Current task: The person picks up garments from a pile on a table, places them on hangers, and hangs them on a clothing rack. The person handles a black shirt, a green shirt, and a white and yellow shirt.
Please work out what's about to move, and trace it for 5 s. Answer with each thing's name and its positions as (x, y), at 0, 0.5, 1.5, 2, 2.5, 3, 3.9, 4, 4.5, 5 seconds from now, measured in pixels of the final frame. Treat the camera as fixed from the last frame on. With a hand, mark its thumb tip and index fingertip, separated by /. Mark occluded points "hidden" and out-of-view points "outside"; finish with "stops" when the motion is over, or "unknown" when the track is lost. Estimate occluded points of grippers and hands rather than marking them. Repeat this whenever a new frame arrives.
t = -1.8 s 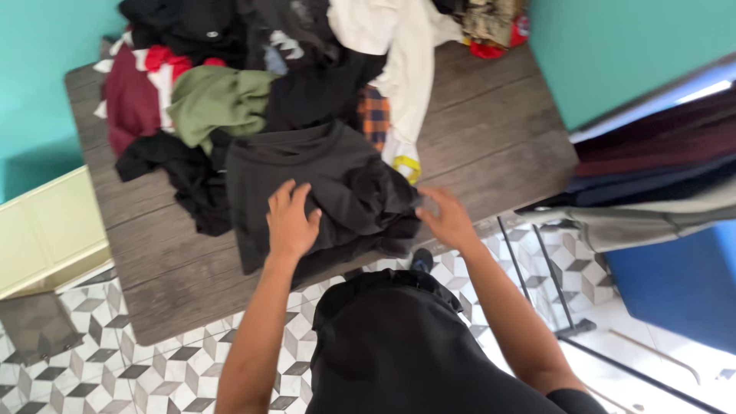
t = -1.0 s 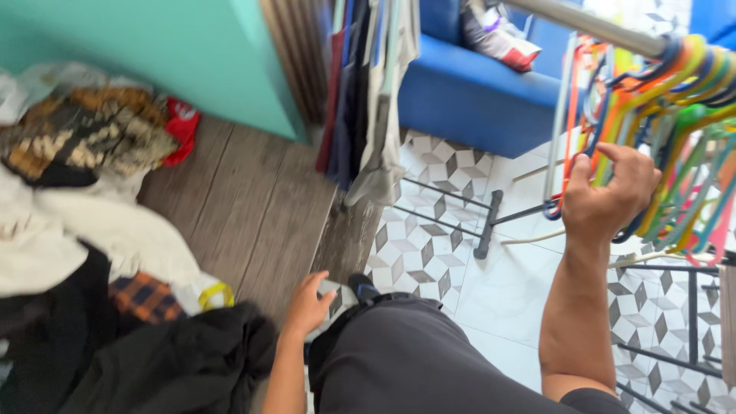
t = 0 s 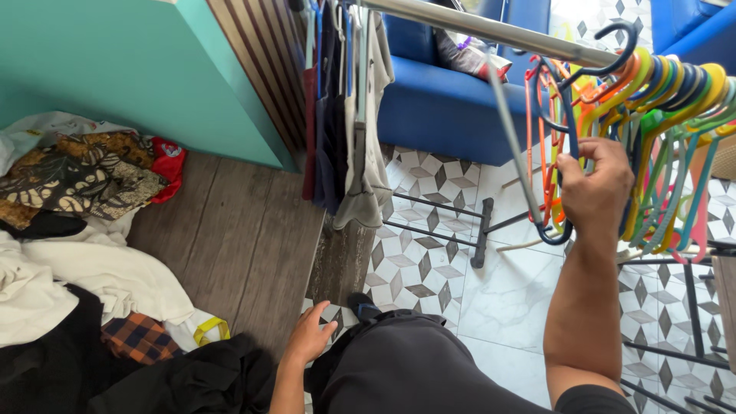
dark grey T-shirt: (190, 383) (190, 383) (190, 383) (266, 334) (272, 355) (268, 345) (260, 330) (260, 330) (256, 326) (256, 336)
blue plastic hanger: (558, 138) (479, 157) outside outside outside (109, 343) (112, 371) (110, 374) (89, 382) (76, 376)
left hand: (334, 323)/(326, 301) (333, 326)/(325, 300) outside outside outside (60, 405)/(106, 407) outside outside outside outside/(102, 409)
right hand: (565, 159)/(574, 156) (499, 245)/(497, 224) outside (165, 305)/(169, 293) (209, 327)/(204, 329) (185, 288)/(171, 290) (132, 260)/(127, 242) (119, 257)/(125, 236) (102, 263)/(106, 243) (74, 259)/(62, 285)

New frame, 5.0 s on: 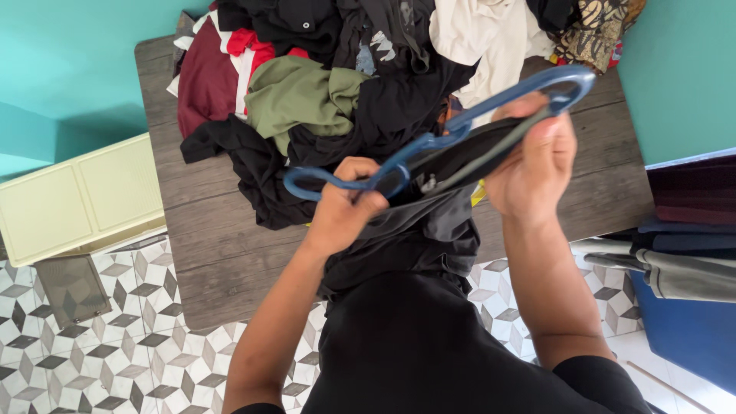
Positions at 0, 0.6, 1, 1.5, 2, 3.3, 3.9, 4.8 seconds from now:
dark grey T-shirt: (408, 224) (409, 217) (400, 221) (391, 223) (394, 212) (404, 206) (383, 212) (372, 230)
blue plastic hanger: (420, 155) (436, 138) (402, 132) (354, 171) (349, 196) (312, 225) (282, 229) (328, 227)
left hand: (386, 197)/(380, 178) (352, 197)/(360, 185) (356, 197)/(335, 169) (325, 213)/(320, 194) (322, 216)/(325, 203) (332, 231)/(334, 221) (306, 227)/(301, 226) (336, 230)/(326, 229)
right hand: (564, 111)/(522, 111) (578, 102)/(546, 106) (524, 123)/(501, 121) (455, 142)/(456, 117) (472, 104)/(493, 79) (326, 247)/(328, 243) (436, 187)/(442, 154) (400, 212)/(388, 197)

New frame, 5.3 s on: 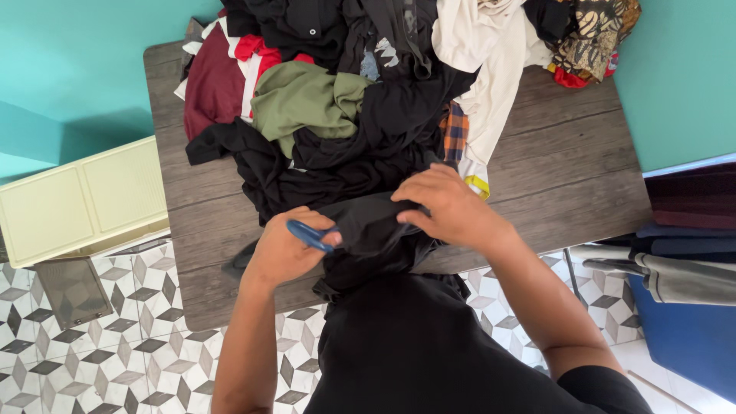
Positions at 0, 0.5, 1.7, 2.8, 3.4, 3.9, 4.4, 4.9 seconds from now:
dark grey T-shirt: (370, 230) (388, 205) (374, 226) (369, 200) (376, 211) (367, 209) (361, 201) (369, 212)
blue plastic hanger: (316, 239) (279, 216) (328, 211) (360, 151) (371, 164) (368, 158) (363, 144) (377, 157)
left hand: (341, 238)/(330, 234) (280, 219)/(277, 216) (330, 222)/(319, 215) (289, 206)/(248, 165) (304, 189)/(306, 173) (281, 191)/(263, 179) (223, 177)/(223, 157) (274, 202)/(260, 184)
right hand: (400, 221)/(395, 198) (482, 191)/(490, 163) (415, 192)/(404, 174) (470, 150)/(465, 138) (440, 162)/(444, 145) (453, 145)/(445, 135) (469, 137)/(474, 129) (462, 148)/(459, 123)

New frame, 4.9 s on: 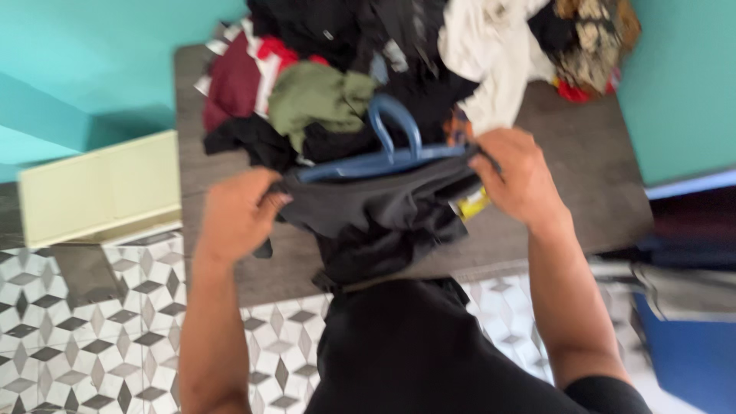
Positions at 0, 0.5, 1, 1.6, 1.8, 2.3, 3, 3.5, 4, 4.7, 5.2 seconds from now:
dark grey T-shirt: (379, 213) (398, 212) (363, 146) (462, 295) (508, 324) (555, 358) (559, 353) (637, 337) (661, 314) (680, 290) (679, 284)
blue plastic hanger: (391, 161) (437, 160) (269, 34) (536, 317) (614, 363) outside outside outside outside outside outside
left hand: (290, 197)/(278, 179) (295, 186)/(280, 181) (208, 188)/(202, 185) (431, 284)/(437, 270) (517, 326)/(525, 307) (610, 387)/(617, 370) (609, 390)/(611, 374) outside outside outside outside
right hand: (472, 158)/(471, 134) (488, 228)/(489, 200) (505, 288)/(503, 281) (572, 361)/(566, 353) (589, 381)/(600, 370) outside outside outside outside outside outside

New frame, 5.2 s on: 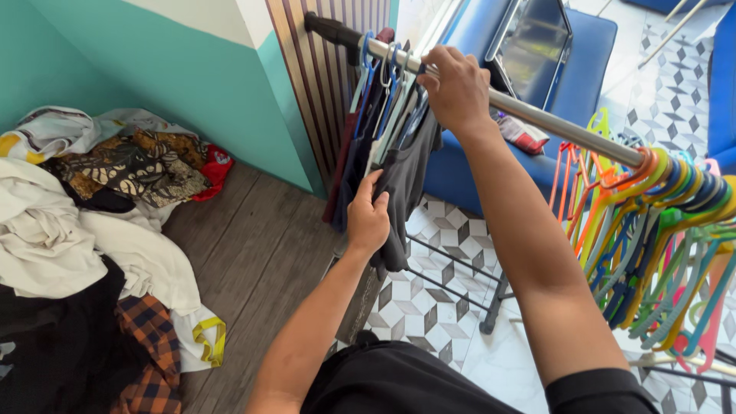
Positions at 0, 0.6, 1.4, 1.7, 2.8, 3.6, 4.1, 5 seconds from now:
dark grey T-shirt: (405, 178) (414, 186) outside stops
black long-sleeve printed shirt: (69, 345) (69, 345) (69, 345) (69, 345) (69, 345) outside outside outside
left hand: (385, 195)/(380, 172) (392, 197)/(387, 188) (344, 255)/(341, 238) (282, 328)/(280, 318) outside outside outside outside
right hand: (422, 79)/(427, 63) (431, 192)/(440, 161) (557, 281)/(575, 257) (561, 270)/(581, 246) outside outside (21, 409)/(11, 408) outside

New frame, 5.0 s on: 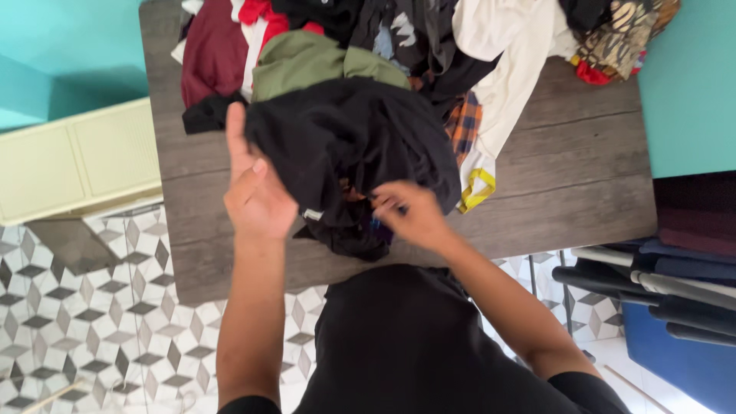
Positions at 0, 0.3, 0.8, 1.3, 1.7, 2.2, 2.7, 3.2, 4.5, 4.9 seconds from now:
black long-sleeve printed shirt: (351, 149) (373, 151) (377, 217) (446, 244) (486, 212) (409, 247) (410, 195) (398, 199) (345, 229) (368, 264)
left hand: (264, 169)/(243, 101) (305, 223)/(275, 125) (214, 187)/(135, 200) (253, 145)/(172, 160) (251, 151)/(247, 147) (52, 250)/(34, 237) (348, 218)/(338, 219) (320, 225)/(321, 212) (111, 242)/(93, 240) (40, 286)/(5, 275)
right hand: (373, 209)/(372, 187) (376, 202)/(371, 183) (519, 239)/(525, 241) (560, 198)/(554, 191) (634, 176)/(632, 167) (659, 163)/(666, 153) (536, 153)/(534, 150) (452, 200)/(480, 156) (567, 206)/(570, 202) (639, 200)/(630, 178)

